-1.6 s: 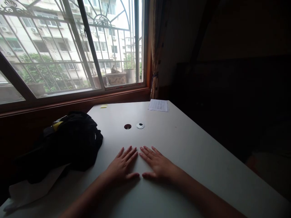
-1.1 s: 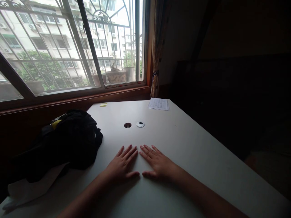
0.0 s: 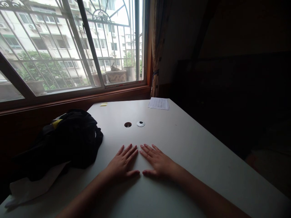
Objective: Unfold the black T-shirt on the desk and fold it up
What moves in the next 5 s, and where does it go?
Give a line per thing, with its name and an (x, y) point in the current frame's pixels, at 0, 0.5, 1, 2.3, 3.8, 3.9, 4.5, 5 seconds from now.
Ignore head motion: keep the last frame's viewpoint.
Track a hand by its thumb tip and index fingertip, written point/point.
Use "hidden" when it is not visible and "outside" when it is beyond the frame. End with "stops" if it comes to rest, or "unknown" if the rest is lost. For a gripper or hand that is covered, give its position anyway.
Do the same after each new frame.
black printed T-shirt: (76, 131) (76, 131) (76, 131) (76, 131) (76, 131) (76, 131) (76, 131) (85, 134)

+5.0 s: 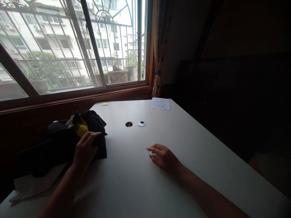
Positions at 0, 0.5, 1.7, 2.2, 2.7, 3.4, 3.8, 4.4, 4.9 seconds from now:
black printed T-shirt: (86, 132) (145, 156) (150, 145) (149, 150) (152, 153) (159, 148) (162, 147) (162, 142) (165, 141)
left hand: (95, 141)/(101, 134) (139, 183)/(145, 160) (88, 132)/(85, 131) (95, 133)/(94, 131) (121, 153)/(123, 141) (126, 153)/(128, 144) (123, 150)/(127, 146) (123, 150)/(125, 145) (130, 168)/(135, 160)
right hand: (152, 155)/(146, 150) (155, 153)/(149, 148) (192, 137)/(188, 131) (209, 131)/(205, 126) (163, 150)/(162, 136) (190, 127)/(190, 124) (173, 136)/(171, 132) (161, 155)/(158, 155) (163, 147)/(160, 146)

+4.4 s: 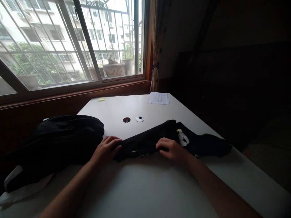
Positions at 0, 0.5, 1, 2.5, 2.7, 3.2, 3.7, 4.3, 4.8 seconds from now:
black printed T-shirt: (161, 138) (164, 136) (166, 140) hidden (181, 169) (134, 169) (135, 165) stops
left hand: (120, 146)/(123, 141) (129, 165)/(134, 157) (116, 146)/(121, 138) (125, 152)/(128, 150) (126, 153)/(130, 151) (126, 156)/(129, 144) (128, 160)/(129, 147) (127, 160)/(131, 146) (130, 159)/(128, 150)
right hand: (160, 150)/(156, 150) (162, 143)/(159, 142) (155, 155)/(150, 154) unknown

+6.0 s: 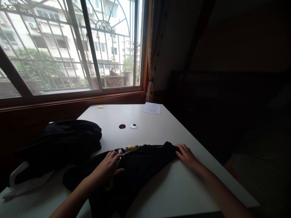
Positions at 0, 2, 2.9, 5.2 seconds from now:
black printed T-shirt: (126, 174) (165, 162) (130, 149) (138, 167)
left hand: (122, 170)/(124, 157) (109, 136)/(112, 127) (112, 179)/(123, 174) unknown
right hand: (177, 152)/(173, 147) (200, 108)/(203, 110) (150, 160)/(149, 155) (178, 214)/(179, 217)

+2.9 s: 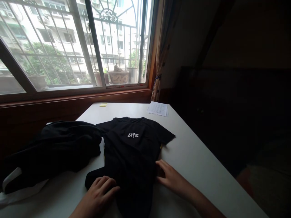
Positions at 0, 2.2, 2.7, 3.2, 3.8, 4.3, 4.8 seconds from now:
black printed T-shirt: (131, 159) (139, 181) (141, 183) (142, 185) (140, 176) (150, 172) (154, 175)
right hand: (154, 178)/(153, 170) outside unknown

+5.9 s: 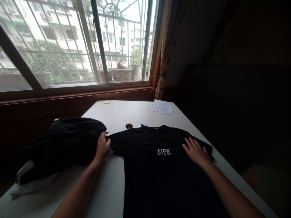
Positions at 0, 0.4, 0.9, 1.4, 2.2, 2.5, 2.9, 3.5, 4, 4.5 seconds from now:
black printed T-shirt: (163, 173) (156, 174) (152, 171) (151, 169) (153, 169) (153, 168) (153, 169) (152, 168) (152, 168) (152, 174)
left hand: (109, 138)/(108, 132) (103, 135)/(103, 131) (130, 149)/(130, 140) unknown
right hand: (184, 144)/(186, 139) (180, 150)/(182, 143) (155, 135)/(158, 129) (160, 133)/(162, 127) (170, 133)/(172, 127) (172, 133)/(172, 128) (172, 133)/(170, 130) (172, 134)/(170, 131) (171, 135)/(170, 132) (171, 138)/(169, 134)

